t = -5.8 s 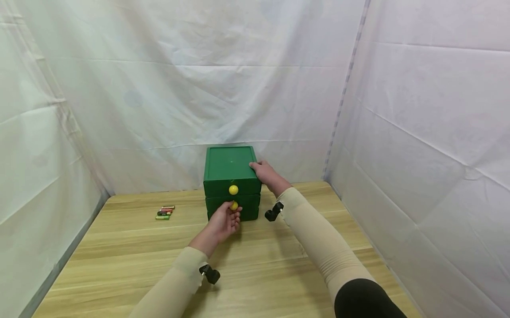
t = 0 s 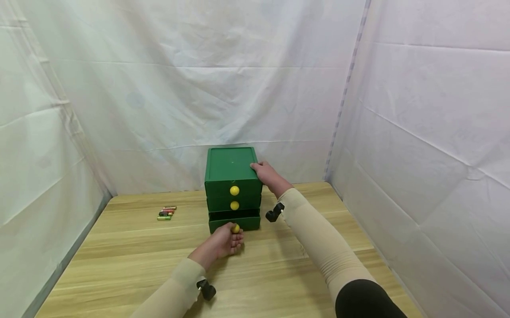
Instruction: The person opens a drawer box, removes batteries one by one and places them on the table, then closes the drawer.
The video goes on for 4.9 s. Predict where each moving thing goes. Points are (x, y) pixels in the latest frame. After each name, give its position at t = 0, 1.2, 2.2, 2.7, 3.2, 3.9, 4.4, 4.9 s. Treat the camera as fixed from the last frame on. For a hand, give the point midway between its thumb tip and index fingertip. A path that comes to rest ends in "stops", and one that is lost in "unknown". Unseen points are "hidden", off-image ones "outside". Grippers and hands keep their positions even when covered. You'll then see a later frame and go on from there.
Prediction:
green drawer with yellow knob: hidden (235, 229) (236, 232) (236, 236) (237, 241) stops

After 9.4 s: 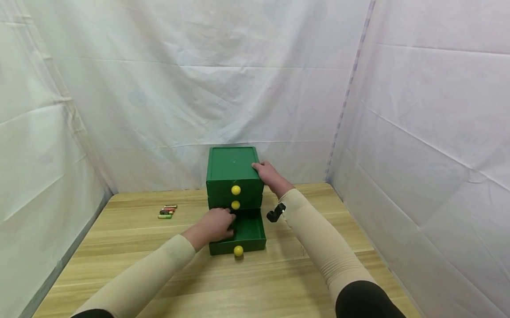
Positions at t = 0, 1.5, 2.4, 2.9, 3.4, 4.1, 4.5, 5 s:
black battery: hidden (202, 209) (160, 194) (151, 192) (146, 192) (153, 203) (160, 210) (164, 214)
left hand: (230, 230) (206, 214) (164, 197) (154, 194) (148, 193) (155, 204) (159, 217) (159, 223)

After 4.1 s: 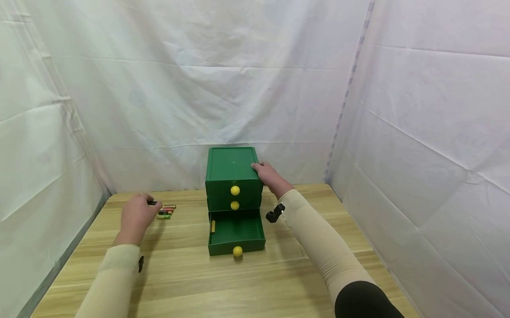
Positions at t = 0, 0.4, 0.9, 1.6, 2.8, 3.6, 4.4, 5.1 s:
black battery: (152, 202) (159, 209) (163, 214) hidden (162, 221) stops
left hand: (155, 204) (158, 217) (158, 223) (162, 223) (155, 220) (154, 214) (180, 208) (213, 223)

